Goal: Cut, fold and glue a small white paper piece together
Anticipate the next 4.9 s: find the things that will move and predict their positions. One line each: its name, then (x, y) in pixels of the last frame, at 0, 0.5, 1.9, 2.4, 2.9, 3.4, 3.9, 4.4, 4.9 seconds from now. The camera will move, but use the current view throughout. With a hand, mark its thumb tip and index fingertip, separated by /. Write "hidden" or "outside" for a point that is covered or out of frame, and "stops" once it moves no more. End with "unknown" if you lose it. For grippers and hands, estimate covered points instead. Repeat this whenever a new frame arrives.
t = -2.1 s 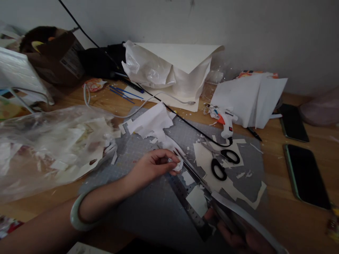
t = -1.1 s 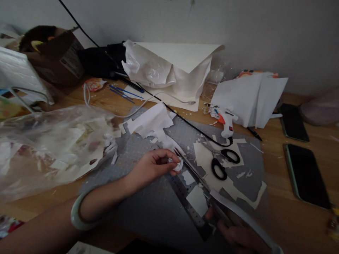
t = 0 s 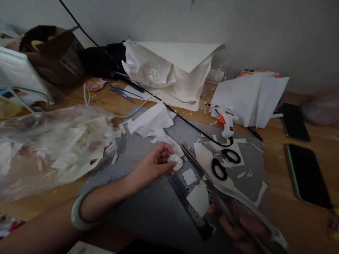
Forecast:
large gray-and-white-handled scissors: (216, 188) (218, 187) (217, 187) (216, 189) (216, 195) (216, 192) (216, 193) (215, 194) (214, 196)
left hand: (179, 164)/(172, 155) (178, 159)/(177, 153) (179, 160)/(177, 155) (180, 163)/(172, 155) (180, 162)/(178, 161) (180, 163)/(173, 155) (179, 163)/(174, 157) (179, 165)/(180, 163) (179, 166)/(181, 166)
right hand: (241, 218)/(212, 213) (241, 212)/(210, 210) (236, 209)/(209, 213) (238, 213)/(211, 214) (227, 222)/(213, 222) (236, 227)/(212, 219) (231, 224)/(213, 219) unknown

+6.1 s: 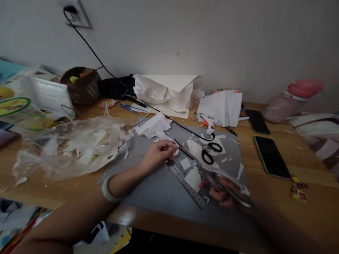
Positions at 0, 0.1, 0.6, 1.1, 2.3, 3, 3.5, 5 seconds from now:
right hand: (218, 179)/(201, 187) (219, 178)/(201, 186) (218, 179)/(205, 190) (218, 181)/(207, 189) (217, 182)/(207, 190) (216, 190)/(202, 187) (215, 193)/(200, 186) (218, 191)/(206, 191)

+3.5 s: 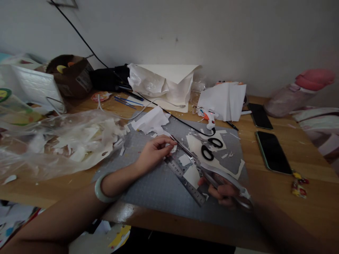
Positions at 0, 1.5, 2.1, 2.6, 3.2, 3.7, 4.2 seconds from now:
large gray-and-white-handled scissors: (202, 167) (202, 167) (203, 168) (203, 165) (210, 151) (208, 150) (214, 151)
small white paper piece with drawn lines: (174, 148) (174, 148) (174, 149) (174, 147) (173, 146) (179, 153) (188, 171)
left hand: (174, 146)/(176, 146) (174, 146)/(175, 145) (173, 147)/(177, 145) (173, 146)/(175, 145) (176, 147)/(171, 142) (182, 157)/(176, 144) (190, 178)/(188, 153)
right hand: (216, 192)/(200, 184) (220, 191)/(206, 189) (219, 192)/(201, 188) (218, 187)/(201, 186) (214, 168)/(214, 160) (213, 162)/(214, 154) (189, 173)/(192, 180)

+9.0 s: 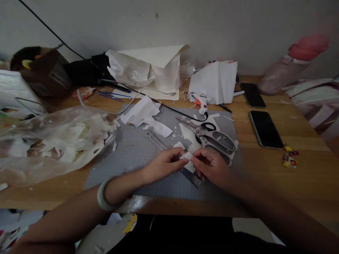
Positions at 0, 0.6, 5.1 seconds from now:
small white paper piece with drawn lines: (187, 157) (186, 155) (198, 146)
left hand: (189, 161)/(183, 165) (186, 154)/(181, 164) (190, 156)/(197, 149)
right hand: (191, 159)/(192, 163) (191, 159)/(192, 163) (197, 154)/(199, 161)

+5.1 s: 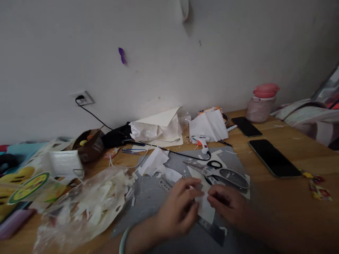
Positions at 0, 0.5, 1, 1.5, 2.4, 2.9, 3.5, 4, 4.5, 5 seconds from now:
large gray-and-white-handled scissors: (216, 174) (213, 178) (212, 175) (215, 175) (208, 185) stops
small white paper piece with drawn lines: (204, 189) (188, 174) (173, 165) (173, 164) (176, 166) (178, 167) (178, 168) (177, 168) (177, 168) (174, 167)
left hand: (198, 202)/(203, 193) (189, 179)/(190, 176) (176, 169)/(176, 162) (176, 168)/(175, 160) (179, 171)/(175, 159) (180, 172)/(176, 160) (180, 173)/(176, 161) (180, 173)/(176, 161) (180, 174)/(176, 161) (178, 171)/(170, 163)
right hand: (206, 198)/(211, 206) (216, 187)/(214, 179) (218, 184)/(221, 181) (215, 190)/(210, 189) (220, 193)/(207, 193) (220, 197)/(206, 193) (219, 197)/(210, 197) (219, 198)/(211, 198) (220, 190)/(213, 200) (219, 198)/(207, 193)

